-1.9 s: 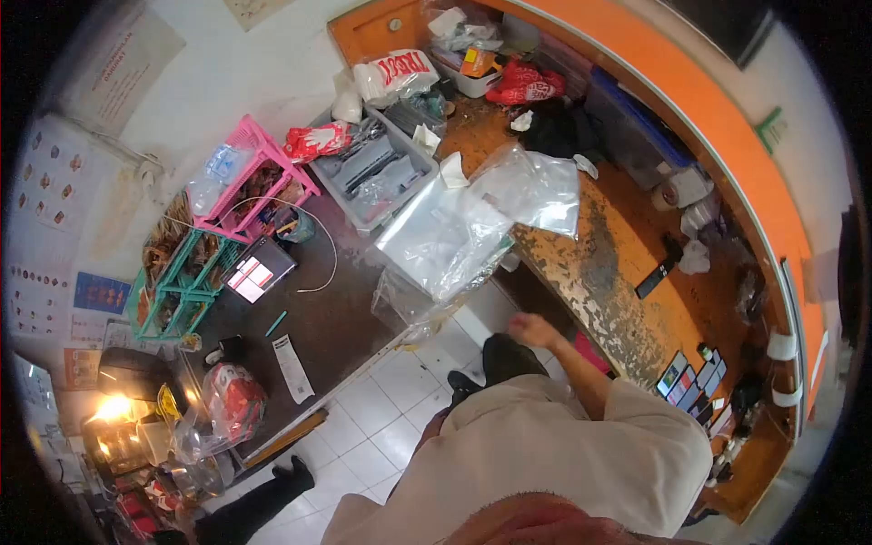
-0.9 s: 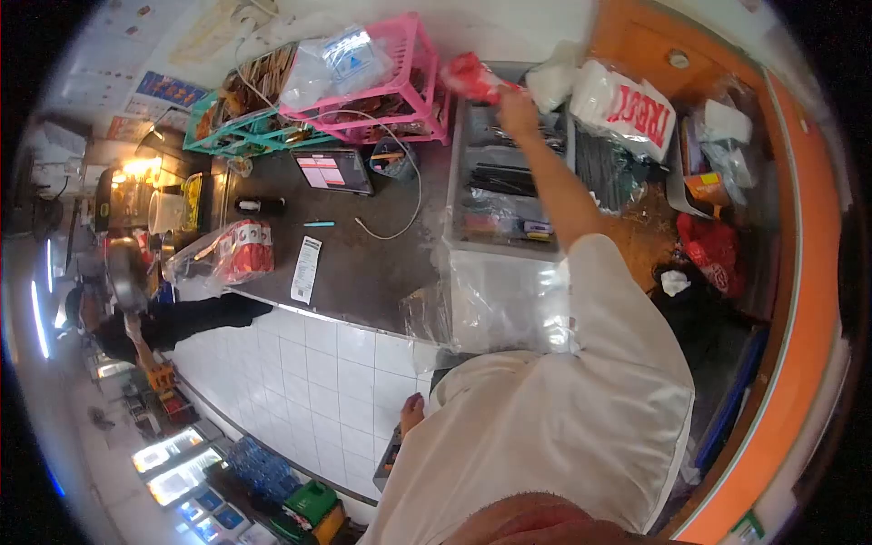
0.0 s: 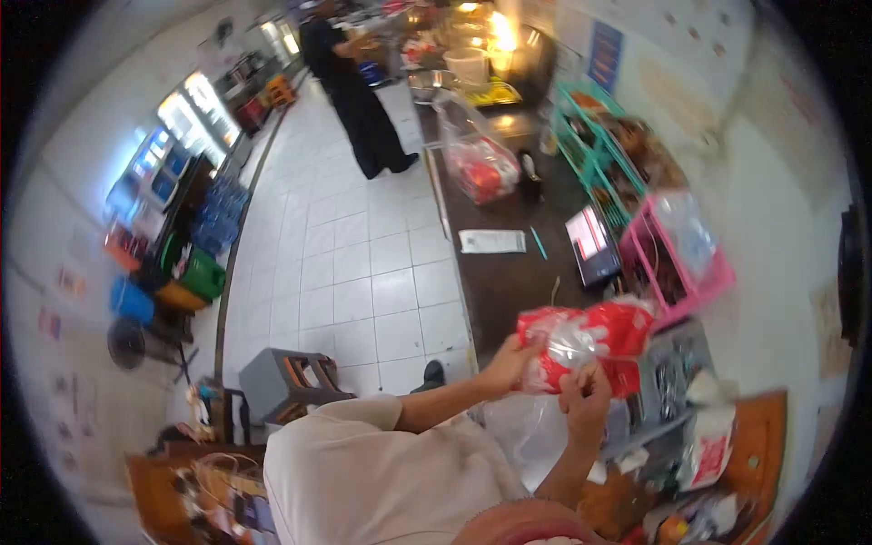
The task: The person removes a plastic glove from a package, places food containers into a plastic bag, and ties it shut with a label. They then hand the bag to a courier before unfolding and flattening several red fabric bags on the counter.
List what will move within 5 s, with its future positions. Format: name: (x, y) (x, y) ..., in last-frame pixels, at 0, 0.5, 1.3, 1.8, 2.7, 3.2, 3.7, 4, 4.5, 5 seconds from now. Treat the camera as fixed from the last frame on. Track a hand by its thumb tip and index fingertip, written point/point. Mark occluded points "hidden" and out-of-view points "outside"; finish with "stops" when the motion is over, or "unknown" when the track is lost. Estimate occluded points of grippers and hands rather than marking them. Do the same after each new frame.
crumpled red glove packet: (583, 349) (379, 182) (362, 173) (357, 171) (375, 218) (344, 249) (284, 246) (499, 332) (728, 355) (713, 349)
left hand: (544, 337)/(553, 331) (314, 195)/(336, 191) (315, 172)/(323, 166) (299, 172)/(310, 169) (320, 233)/(341, 228) (295, 259)/(301, 254) (261, 264)/(252, 253) (453, 331)/(457, 321) (526, 385)/(536, 346) (502, 363)/(497, 329)
right hand: (569, 374)/(582, 386) (418, 251)/(418, 242) (344, 148)/(343, 152) (331, 168)/(332, 161) (406, 350)/(408, 353) (484, 384)/(481, 384) (444, 401)/(444, 379) (512, 360)/(530, 345) (749, 359)/(767, 363) (744, 345)/(750, 342)

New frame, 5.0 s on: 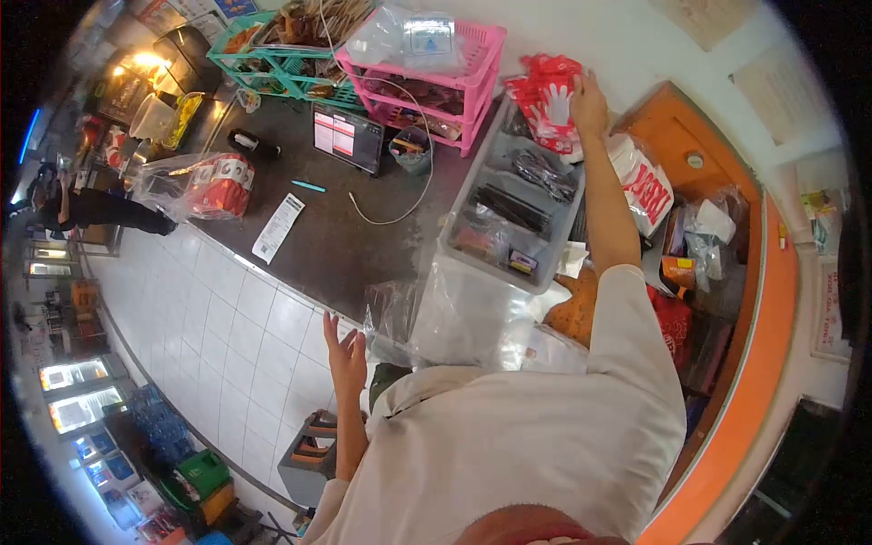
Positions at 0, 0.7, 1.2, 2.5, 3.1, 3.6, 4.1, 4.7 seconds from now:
crumpled red glove packet: (550, 101) (553, 96) (540, 119) stops
flat red glove packet: hidden hidden (454, 167) (238, 394) (192, 447) (209, 495) (207, 497) (231, 497)
left hand: (359, 334)/(326, 313) (356, 347)/(324, 326) (406, 298)/(386, 262) (241, 401)/(250, 386) (187, 449)/(196, 430) (191, 483)/(196, 477) (190, 488)/(201, 487) (198, 479)/(207, 476)
right hand: (576, 77)/(580, 68) (583, 64)/(586, 59) (498, 167)/(507, 164) (290, 427)/(276, 426) (227, 465)/(217, 464) (188, 487)/(180, 481) (191, 489)/(187, 487) (198, 453)/(202, 449)

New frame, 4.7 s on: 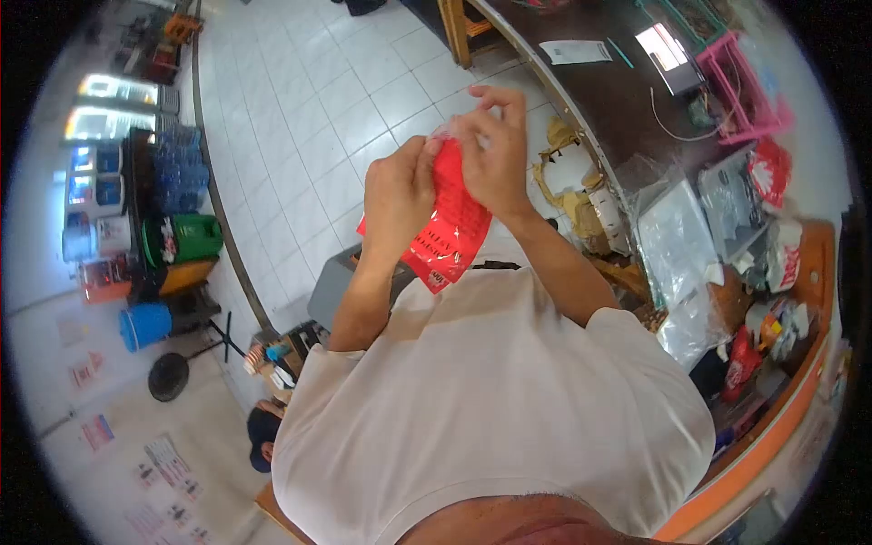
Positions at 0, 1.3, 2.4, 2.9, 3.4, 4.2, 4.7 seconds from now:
flat red glove packet: (439, 218) (763, 245) (752, 198) (699, 108) hidden hidden hidden
bunch of clear plastic gloves: hidden (746, 190) (738, 211) (732, 213) (736, 217) (781, 200) (778, 201)
clear plastic glove: hidden hidden hidden hidden hidden (763, 183) (760, 164)
left hand: (425, 141)/(429, 154) (728, 162)/(730, 171) (740, 190)/(731, 180) (686, 132)/(679, 115) (572, 144)/(572, 140) (769, 180)/(761, 180) (759, 149)/(761, 159)
right hand: (472, 109)/(477, 112) (795, 292)/(792, 287) (744, 211)/(750, 203) (739, 228)/(748, 221) (760, 234)/(759, 234) (790, 201)/(792, 199) (795, 220)/(792, 218)

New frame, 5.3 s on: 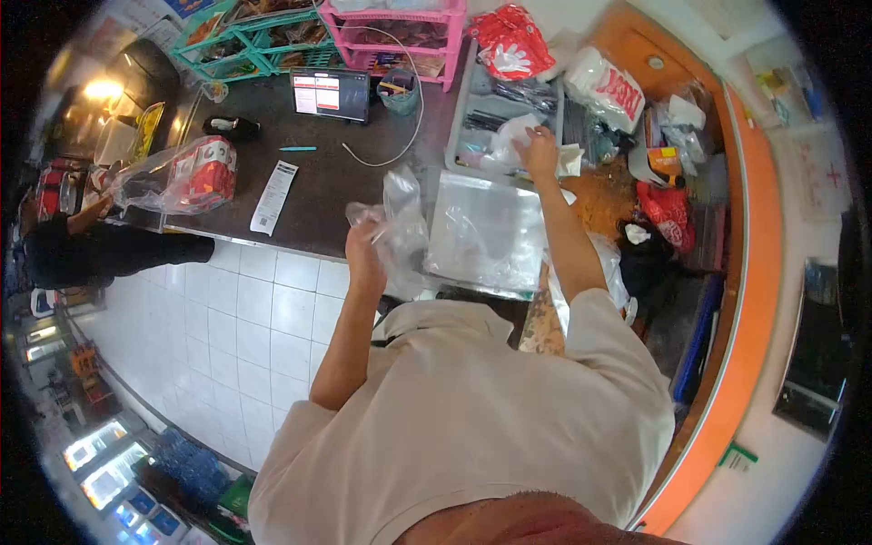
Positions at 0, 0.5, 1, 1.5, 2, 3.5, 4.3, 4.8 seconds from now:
bunch of clear plastic gloves: (510, 142) (507, 151) (500, 158) (510, 152) (537, 147) (521, 128) (507, 145) (507, 145)
clear plastic glove: (395, 225) (430, 214) (428, 212) (435, 211) (502, 139) (379, 252) (196, 281) (135, 185)
left hand: (376, 220)/(381, 216) (468, 233)/(449, 214) (431, 202)/(428, 196) (437, 196)/(442, 213) (521, 141)/(513, 127) (333, 229)/(359, 221) (182, 273)/(190, 259) (111, 184)/(107, 185)
right hand: (522, 141)/(529, 133) (528, 133)/(531, 131) (533, 136)/(534, 133) (540, 133)/(542, 131) (557, 119)/(553, 110) (509, 141)/(505, 142) (202, 277)/(194, 265) (139, 188)/(133, 182)

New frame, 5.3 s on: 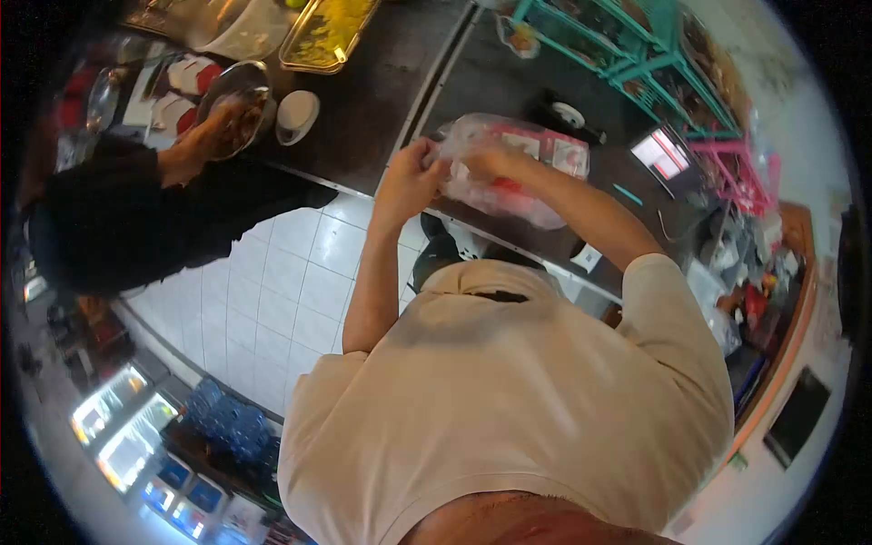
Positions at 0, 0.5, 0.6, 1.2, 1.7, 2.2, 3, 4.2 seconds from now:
clear plastic bag of red food boxes: (515, 169) (523, 167) (521, 169) (508, 154) (494, 153) (508, 205) (478, 199) (481, 183)
left hand: (450, 163)/(441, 157) (441, 112)/(444, 130) (442, 128)/(442, 131) (547, 178)/(542, 158) (543, 186)/(532, 150) (571, 154)/(567, 144) (523, 195)/(521, 184) (500, 201)/(498, 185)
right hand: (455, 175)/(449, 158) (617, 237)/(622, 218) (624, 240)/(629, 204) (530, 172)/(532, 151) (529, 183)/(531, 161) (606, 260)/(638, 196) (712, 206)/(711, 206) (503, 190)/(499, 186)

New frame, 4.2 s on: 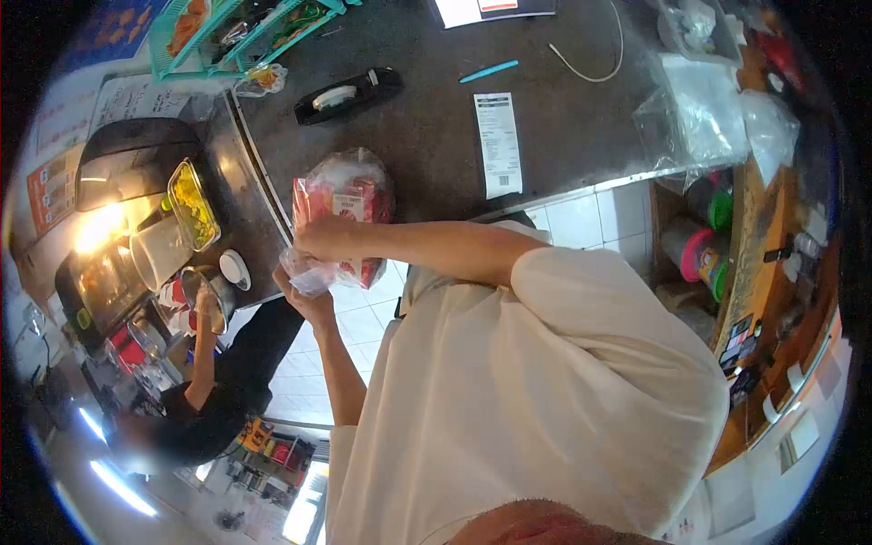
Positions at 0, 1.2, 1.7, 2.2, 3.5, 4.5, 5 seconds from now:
white paper receipt: (497, 144) (497, 144) (497, 144) (497, 144) (492, 143) (369, 189) (360, 195)
left hand: (316, 264)/(300, 259) (302, 260)/(297, 251) (302, 258)/(296, 248) (303, 258)/(292, 250) (302, 229)/(300, 224) (384, 200)/(359, 176) (380, 201)/(356, 171)
right hand: (315, 250)/(315, 246) (310, 253)/(315, 250) (316, 253)/(321, 248) (314, 251)/(322, 247) (500, 167)/(525, 152) (361, 79)/(369, 63) (357, 78)/(362, 80)

